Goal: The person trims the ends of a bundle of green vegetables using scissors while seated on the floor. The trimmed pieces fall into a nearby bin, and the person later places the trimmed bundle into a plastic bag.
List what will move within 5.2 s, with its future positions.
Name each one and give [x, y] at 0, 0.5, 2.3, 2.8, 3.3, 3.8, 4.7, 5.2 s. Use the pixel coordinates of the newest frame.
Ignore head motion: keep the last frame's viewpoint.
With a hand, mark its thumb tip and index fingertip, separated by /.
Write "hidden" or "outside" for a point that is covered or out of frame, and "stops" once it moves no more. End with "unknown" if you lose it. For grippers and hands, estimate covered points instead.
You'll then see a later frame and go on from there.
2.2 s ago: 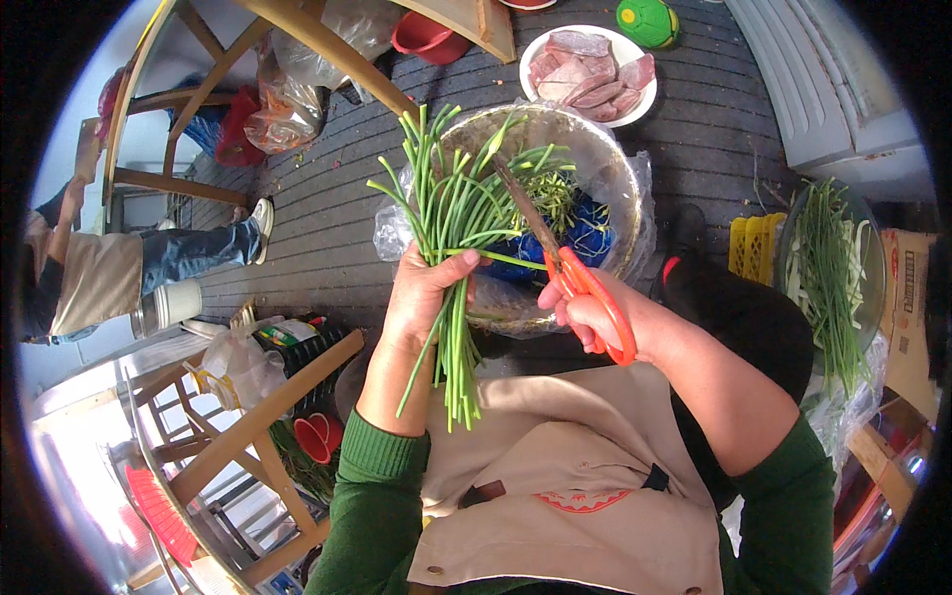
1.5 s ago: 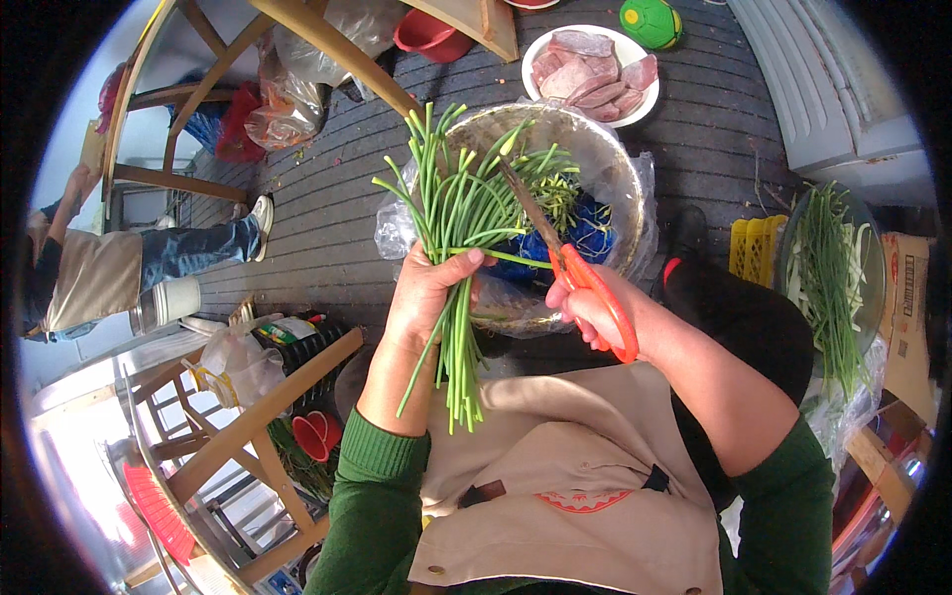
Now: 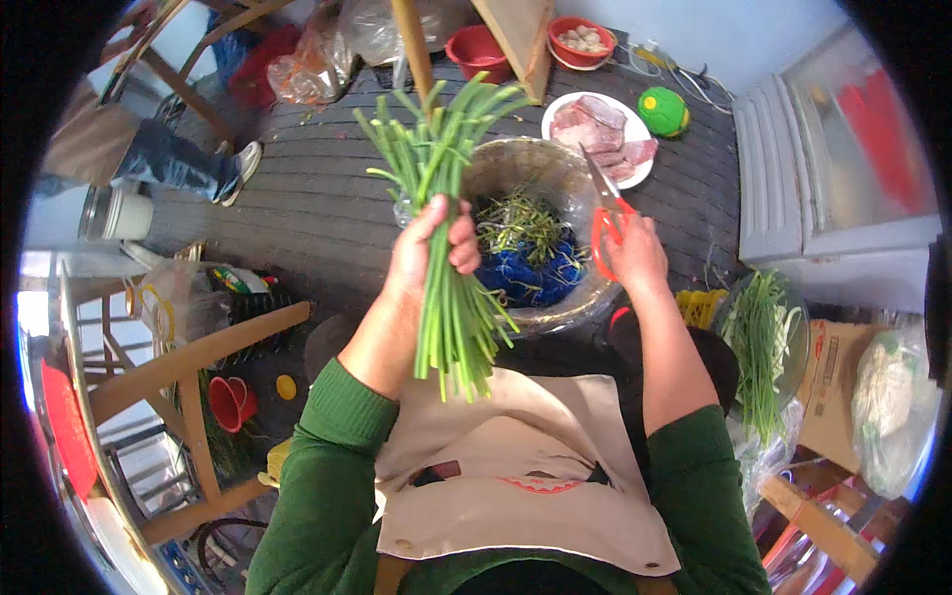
bundle of green garlic scapes: [442, 238] [460, 241] [472, 208] [486, 211] [509, 227] [483, 224] [534, 190] [514, 222]
left hand: [437, 196]/[464, 206] [454, 188]/[466, 194] [479, 177]/[483, 176] [505, 193]/[497, 180] [535, 216]/[534, 201] [487, 188]/[492, 192] [554, 289]/[541, 259] [501, 214]/[509, 204]
right hand: [610, 235]/[624, 220] [621, 233]/[634, 213] [504, 254]/[521, 188] [494, 281]/[492, 265] [564, 154]/[549, 161] [497, 218]/[486, 210] [573, 219]/[578, 195] [556, 233]/[556, 222]

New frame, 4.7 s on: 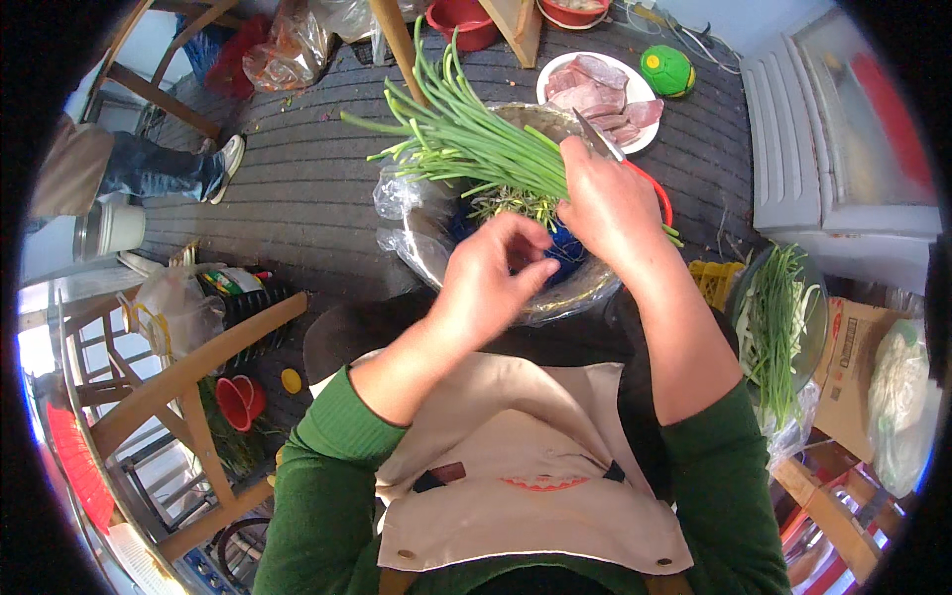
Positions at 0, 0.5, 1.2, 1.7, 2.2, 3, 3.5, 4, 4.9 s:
bundle of green garlic scapes: [528, 164] [505, 204] [503, 244] [469, 210] [422, 194] [457, 208] [445, 211] stops
red-handled scissors: [620, 161] [620, 161] [620, 161] [615, 170] [655, 197] [564, 239] [586, 231] stops
left hand: [556, 278]/[539, 244] [490, 195]/[498, 183] [528, 276]/[535, 224] [501, 236]/[489, 184] [443, 215]/[416, 171] [472, 227]/[454, 187] [475, 233]/[466, 195] [479, 237]/[469, 207] [481, 240]/[473, 209]
right hand: [574, 194]/[580, 167] [555, 213]/[555, 202] [517, 215]/[514, 206] [629, 208]/[637, 166] [629, 228]/[641, 221] [580, 255]/[589, 248] [587, 281]/[571, 260] stops

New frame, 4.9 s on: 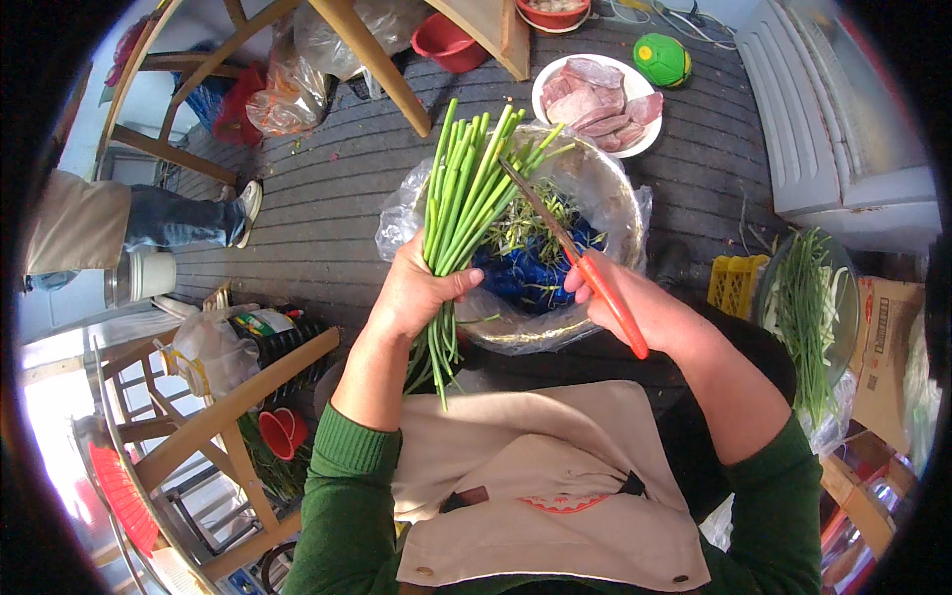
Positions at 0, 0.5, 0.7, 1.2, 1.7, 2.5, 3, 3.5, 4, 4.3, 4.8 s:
bundle of green garlic scapes: [443, 253] [444, 255] [443, 255] [444, 255] [452, 264] [454, 264] [455, 267] [457, 267] [451, 265] [450, 259] [485, 273]
red-handled scissors: [577, 259] [576, 258] [573, 260] [575, 255] [576, 262] [572, 265] [574, 268] [572, 265] [590, 248] [607, 217] [554, 198]
left hand: [481, 276]/[469, 245] [482, 279]/[471, 250] [482, 279]/[468, 251] [481, 278]/[469, 251] [487, 285]/[481, 265] [489, 291]/[482, 264] [490, 291]/[483, 264] [491, 291]/[484, 264] [483, 283]/[481, 263] [468, 266]/[482, 248] [509, 278]/[518, 265]
right hand: [596, 308]/[573, 288] [572, 292]/[581, 284] [567, 292]/[577, 286] [563, 283]/[577, 289] [579, 318]/[562, 305] [586, 319]/[567, 309] [586, 319]/[568, 309] [568, 306]/[568, 315] [574, 282]/[576, 297] [568, 258]/[569, 260] [499, 250]/[507, 232]

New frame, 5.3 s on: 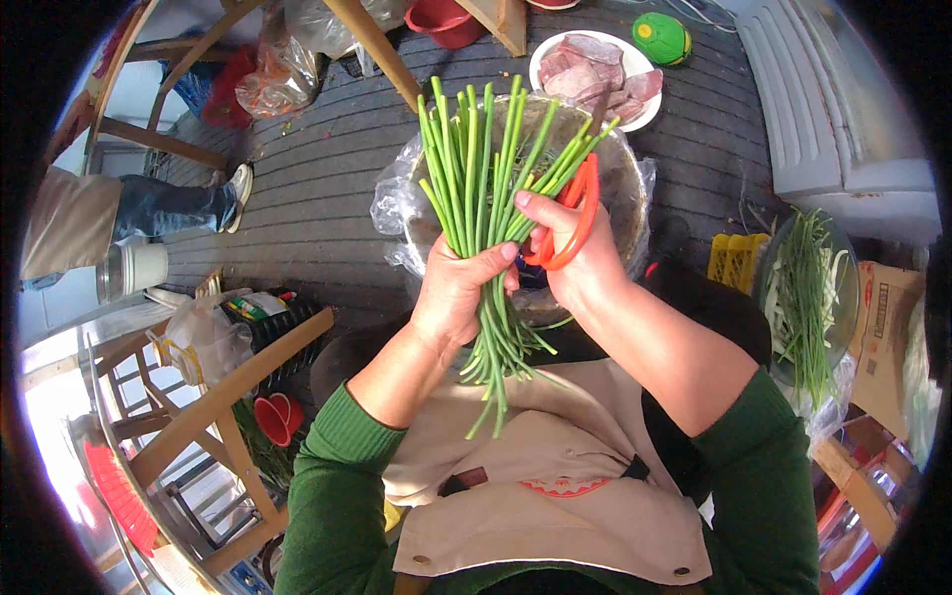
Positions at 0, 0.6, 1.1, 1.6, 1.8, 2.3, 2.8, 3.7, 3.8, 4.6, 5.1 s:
bundle of green garlic scapes: [483, 250] [419, 232] [410, 227] [417, 232] [418, 235] [418, 238] [419, 239] [419, 238] [419, 238] [387, 234] [393, 233]
red-handled scissors: [582, 171] [648, 141] [601, 208] [596, 214] [599, 210] [600, 211] [601, 212] [597, 220] [598, 220] [639, 190] [609, 204]
left hand: [515, 246]/[511, 224] [454, 237]/[441, 218] [446, 228]/[434, 210] [453, 241]/[442, 218] [452, 244]/[443, 219] [454, 247]/[447, 222] [457, 252]/[450, 229] [456, 251]/[450, 225] [456, 251]/[449, 224] [399, 249]/[407, 213] [407, 248]/[413, 212]
right hand: [524, 194]/[535, 181] [615, 142]/[614, 143] [611, 231]/[601, 232] [619, 245]/[621, 220] [620, 241]/[625, 211] [609, 245]/[619, 191] [605, 241]/[628, 198] [597, 243]/[631, 231] [595, 242]/[631, 231] [640, 241]/[625, 208] [626, 230]/[635, 207]

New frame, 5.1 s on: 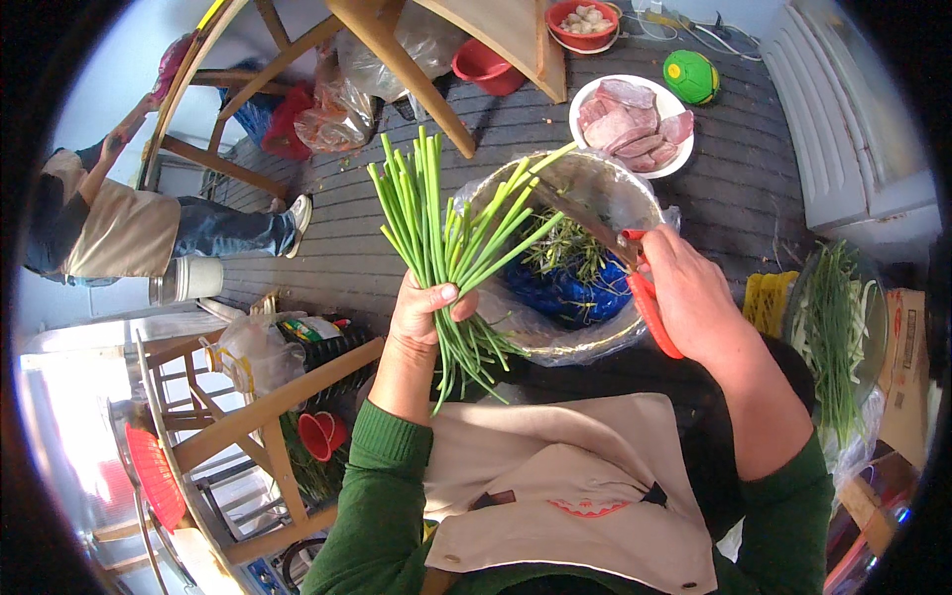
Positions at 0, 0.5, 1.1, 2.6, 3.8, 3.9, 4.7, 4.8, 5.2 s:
red-handled scissors: [628, 254] [624, 254] [643, 258] [592, 275] [592, 271] [593, 272] [601, 268] [601, 266] [594, 275]
left hand: [452, 291]/[458, 260] [451, 292]/[459, 261] [423, 292]/[432, 282] [434, 304]/[451, 269] [438, 306]/[443, 285] [438, 306]/[443, 284] [436, 310]/[444, 277] [436, 311]/[446, 276] [444, 315]/[451, 272]
right hand: [643, 278]/[651, 256] [638, 275]/[649, 261] [634, 280]/[647, 262] [622, 289]/[627, 276] [621, 297]/[631, 269] [621, 297]/[631, 270] [624, 294]/[633, 265] [625, 293]/[632, 263] [623, 293]/[634, 273]

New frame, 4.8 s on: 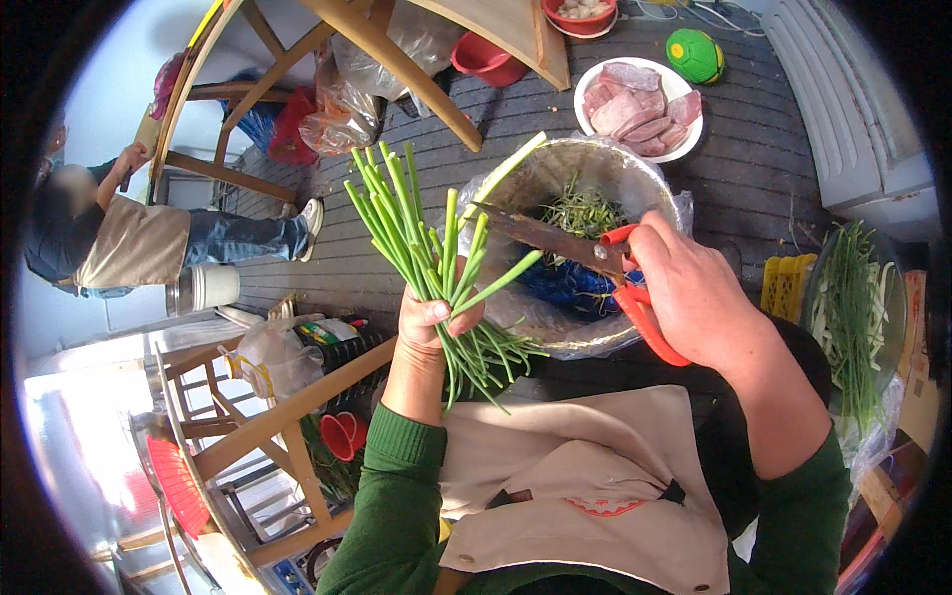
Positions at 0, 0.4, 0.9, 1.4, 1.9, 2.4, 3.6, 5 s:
bundle of green garlic scapes: [442, 290] [448, 294] [448, 291] [417, 281] [445, 263] [450, 267] [469, 277] [409, 260]
red-handled scissors: [610, 259] [603, 268] [610, 264] [656, 223] [548, 312] [558, 289] [582, 244] [597, 280]
left hand: [442, 313]/[451, 276] [451, 316]/[457, 271] [458, 310]/[461, 276] [445, 294]/[434, 258] [474, 281]/[461, 252] [486, 281]/[458, 239] [501, 290]/[491, 264] [411, 258]/[386, 232]
right hand: [636, 286]/[642, 255] [634, 286]/[644, 265] [635, 290]/[646, 256] [659, 270]/[663, 228] [570, 350]/[557, 336] [565, 341]/[557, 338] [601, 271]/[603, 242] [611, 289]/[617, 274]

